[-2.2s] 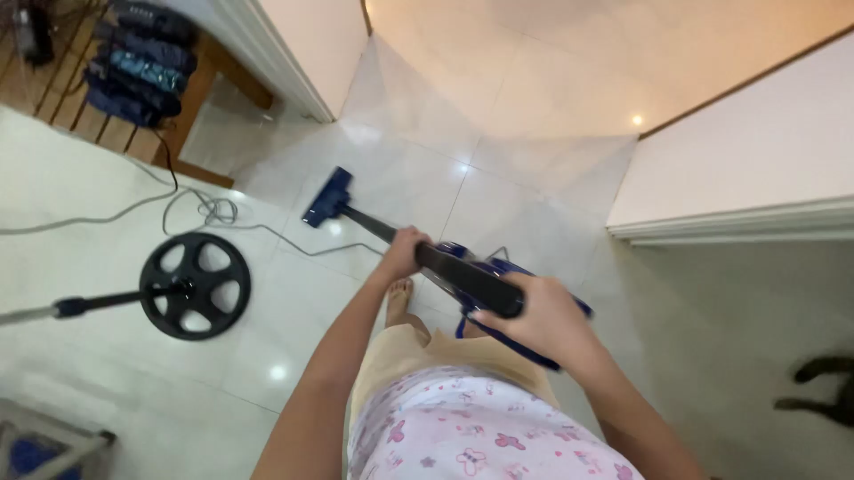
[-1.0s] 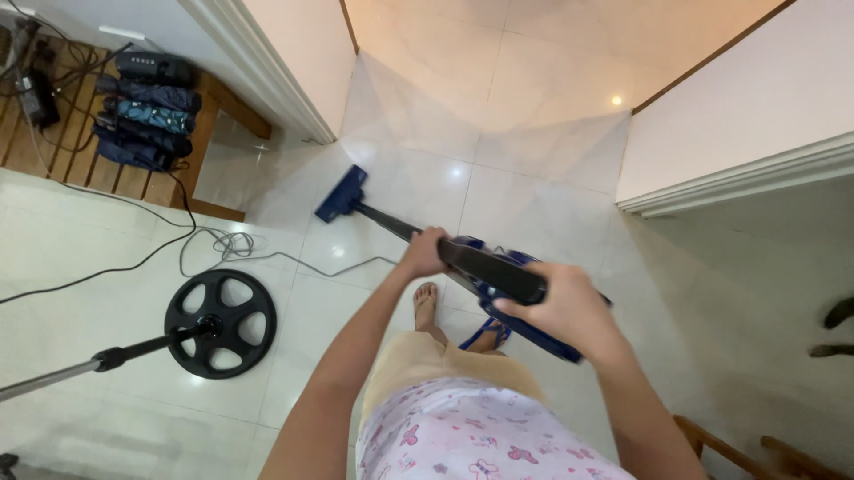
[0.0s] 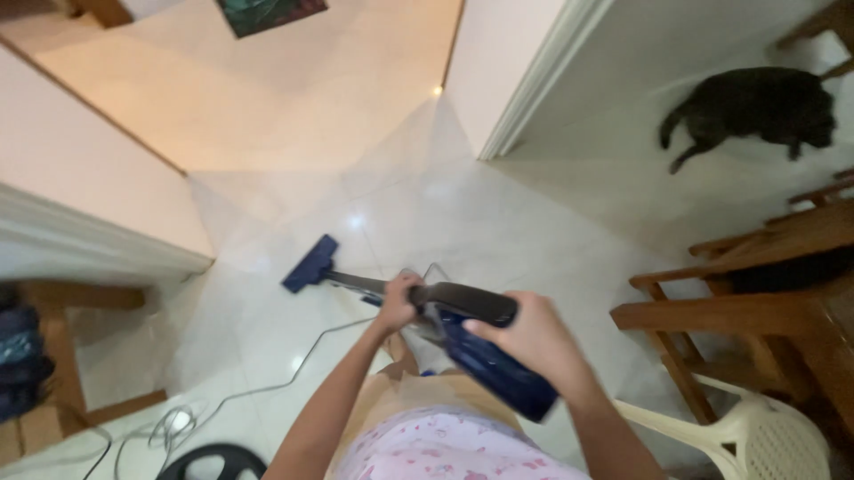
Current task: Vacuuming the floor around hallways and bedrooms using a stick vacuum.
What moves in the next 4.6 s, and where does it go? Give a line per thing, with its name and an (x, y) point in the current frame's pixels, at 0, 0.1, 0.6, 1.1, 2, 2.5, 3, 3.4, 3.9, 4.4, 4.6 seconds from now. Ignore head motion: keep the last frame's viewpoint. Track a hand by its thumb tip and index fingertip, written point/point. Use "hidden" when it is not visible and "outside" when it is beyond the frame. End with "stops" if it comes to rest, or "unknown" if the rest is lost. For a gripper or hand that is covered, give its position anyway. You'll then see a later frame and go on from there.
blue and black stick vacuum: (440, 301) (417, 301) (405, 366) (323, 326) (233, 310) (146, 275) (190, 287) (322, 347) (361, 356) (259, 209) (269, 199)
left hand: (424, 312)/(422, 287) (402, 298)/(400, 273) (371, 337)/(383, 320) (309, 304)/(322, 297) (244, 297)/(252, 284) (188, 288)/(179, 263) (206, 295)/(213, 292) (331, 310)/(301, 302) (364, 321)/(354, 308) (269, 225)/(273, 231) (267, 210)/(272, 216)
right hand: (472, 328)/(488, 311) (445, 331)/(462, 320) (439, 465)/(439, 410) (326, 393)/(335, 363) (204, 382)/(221, 352) (150, 321)/(164, 309) (208, 338)/(217, 341) (310, 434)/(333, 402) (348, 434)/(376, 415) (266, 244)/(286, 233) (280, 234)/(299, 222)

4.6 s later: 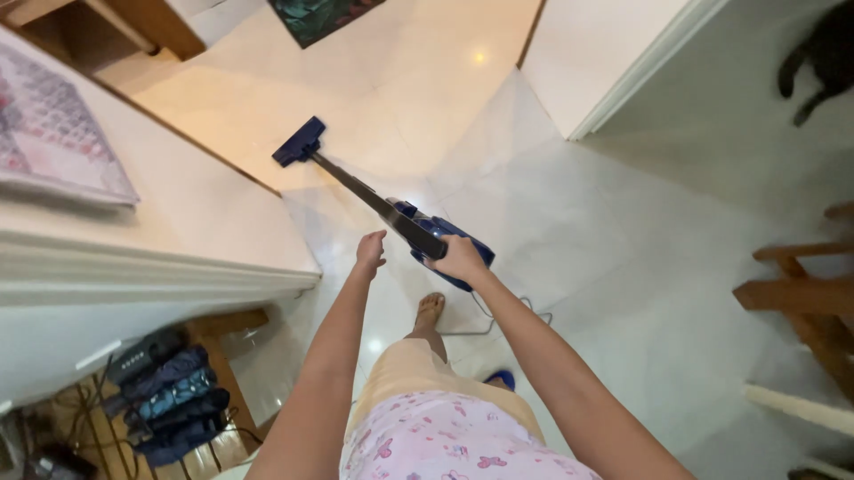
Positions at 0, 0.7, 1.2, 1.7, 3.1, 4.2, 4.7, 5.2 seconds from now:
blue and black stick vacuum: (407, 229) (569, 385) (476, 244) (472, 189) (555, 200) (656, 228) (623, 200) (534, 83)
left hand: (385, 231)/(385, 233) (535, 334)/(534, 337) (455, 213)/(430, 216) (441, 181)/(438, 191) (490, 202)/(480, 213) (602, 218)/(575, 211) (575, 183)/(554, 183) (508, 94)/(490, 105)
right hand: (426, 265)/(437, 248) (632, 477)/(663, 467) (496, 285)/(517, 274) (481, 231)/(497, 221) (563, 246)/(579, 242) (776, 250)/(788, 242) (711, 208)/(723, 208) (550, 96)/(564, 101)

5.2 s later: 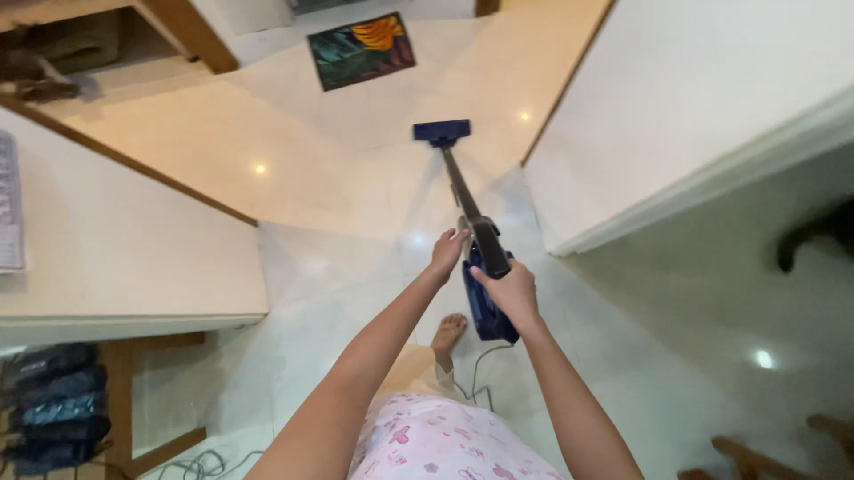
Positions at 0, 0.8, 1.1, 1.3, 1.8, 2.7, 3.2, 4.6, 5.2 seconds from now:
blue and black stick vacuum: (482, 236) (562, 314) (605, 424) (611, 431) (571, 274) (641, 288) (605, 227) outside outside
left hand: (464, 231)/(451, 230) (550, 279)/(545, 285) (590, 380)/(582, 391) (595, 388)/(582, 400) (534, 253)/(529, 230) (595, 295)/(610, 276) (566, 231)/(576, 212) (493, 54)/(484, 29) (479, 27)/(472, 5)
right hand: (472, 272)/(491, 276) (584, 370)/(605, 360) outside outside (595, 321)/(618, 311) (701, 319)/(731, 318) (649, 255)/(667, 245) (524, 8)/outside outside

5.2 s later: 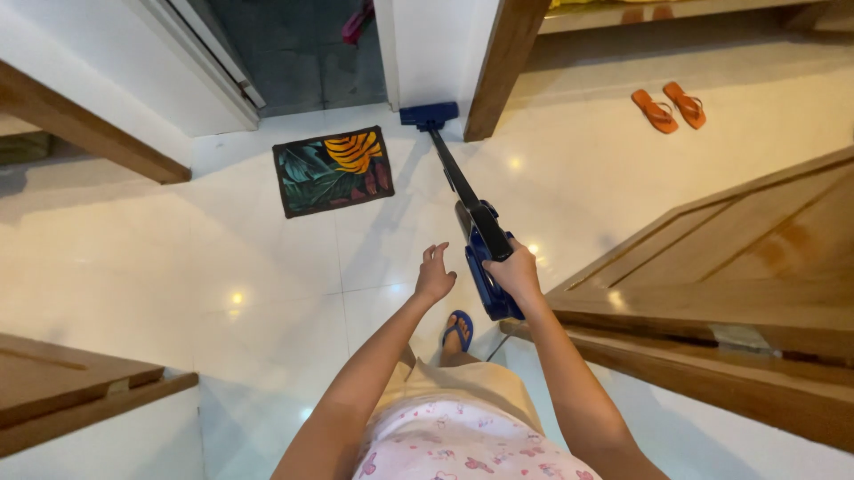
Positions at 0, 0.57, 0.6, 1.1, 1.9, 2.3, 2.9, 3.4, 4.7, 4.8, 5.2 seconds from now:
blue and black stick vacuum: (482, 221) (474, 262) (472, 256) (450, 240) (443, 246) (438, 302) (443, 227) (459, 361) outside outside (371, 419)
left hand: (451, 276)/(445, 244) (473, 262)/(477, 232) (476, 256)/(475, 228) (452, 240)/(460, 219) (431, 255)/(451, 225) (445, 303)/(451, 287) (404, 258)/(412, 221) (445, 329)/(471, 308) (410, 452)/(415, 433) outside/(412, 461) (372, 367)/(379, 356)
right hand: (485, 263)/(499, 247) (487, 323)/(500, 302) (485, 318)/(498, 298) (453, 290)/(465, 273) (433, 288)/(454, 276) (408, 352)/(441, 357) (446, 270)/(459, 248) (449, 450)/(474, 431) outside outside outside

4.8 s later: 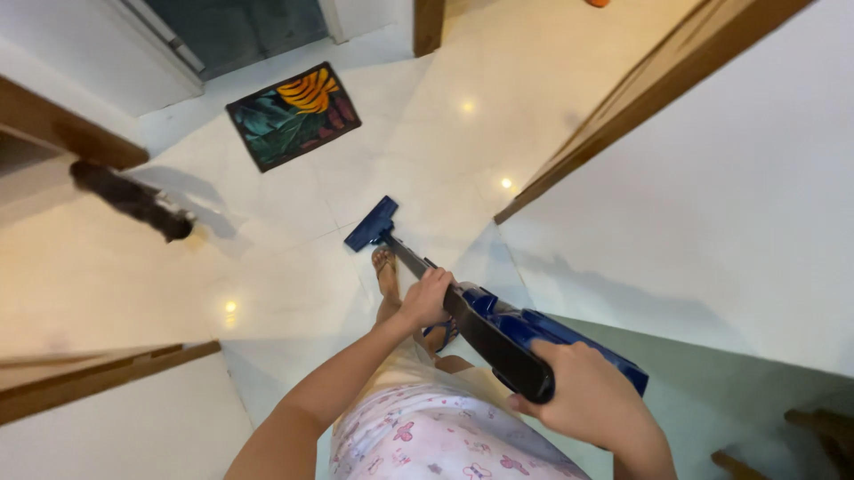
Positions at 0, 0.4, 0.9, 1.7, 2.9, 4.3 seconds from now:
blue and black stick vacuum: (472, 317) (407, 257) (428, 305) (335, 276) (380, 207) (215, 271)
left hand: (451, 314)/(454, 287) (392, 244)/(396, 231) (416, 298)/(414, 280) (329, 261)/(328, 248) (375, 233)/(359, 219) (235, 276)/(212, 271)
right hand: (502, 399)/(528, 369) (418, 314)/(437, 289) (458, 383)/(481, 339) (340, 336)/(357, 299) (436, 195)/(416, 166) (224, 271)/(216, 249)

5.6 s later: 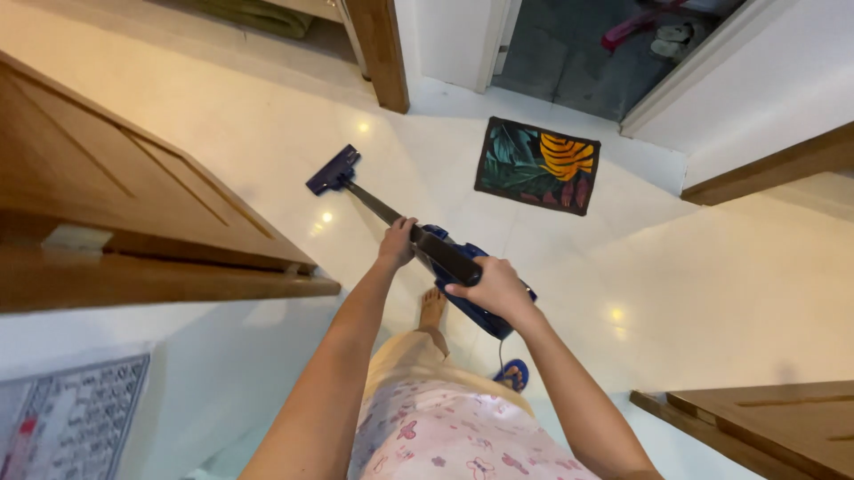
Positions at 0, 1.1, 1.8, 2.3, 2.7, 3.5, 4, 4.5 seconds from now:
blue and black stick vacuum: (438, 251) (476, 310) (450, 256) (432, 241) (422, 182) (398, 184) (393, 159) (400, 176)
left hand: (412, 251)/(416, 221) (461, 298)/(478, 289) (448, 260)/(463, 245) (431, 240)/(450, 235) (415, 184)/(437, 165) (400, 192)/(416, 174) (394, 165)/(414, 150) (405, 180)/(421, 165)
right hand: (450, 290)/(471, 274) (492, 362)/(520, 370) (437, 295)/(469, 296) (406, 266)/(433, 282) (388, 200)/(409, 209) (360, 213)/(377, 208) (350, 173)/(364, 178) (359, 185)/(374, 197)

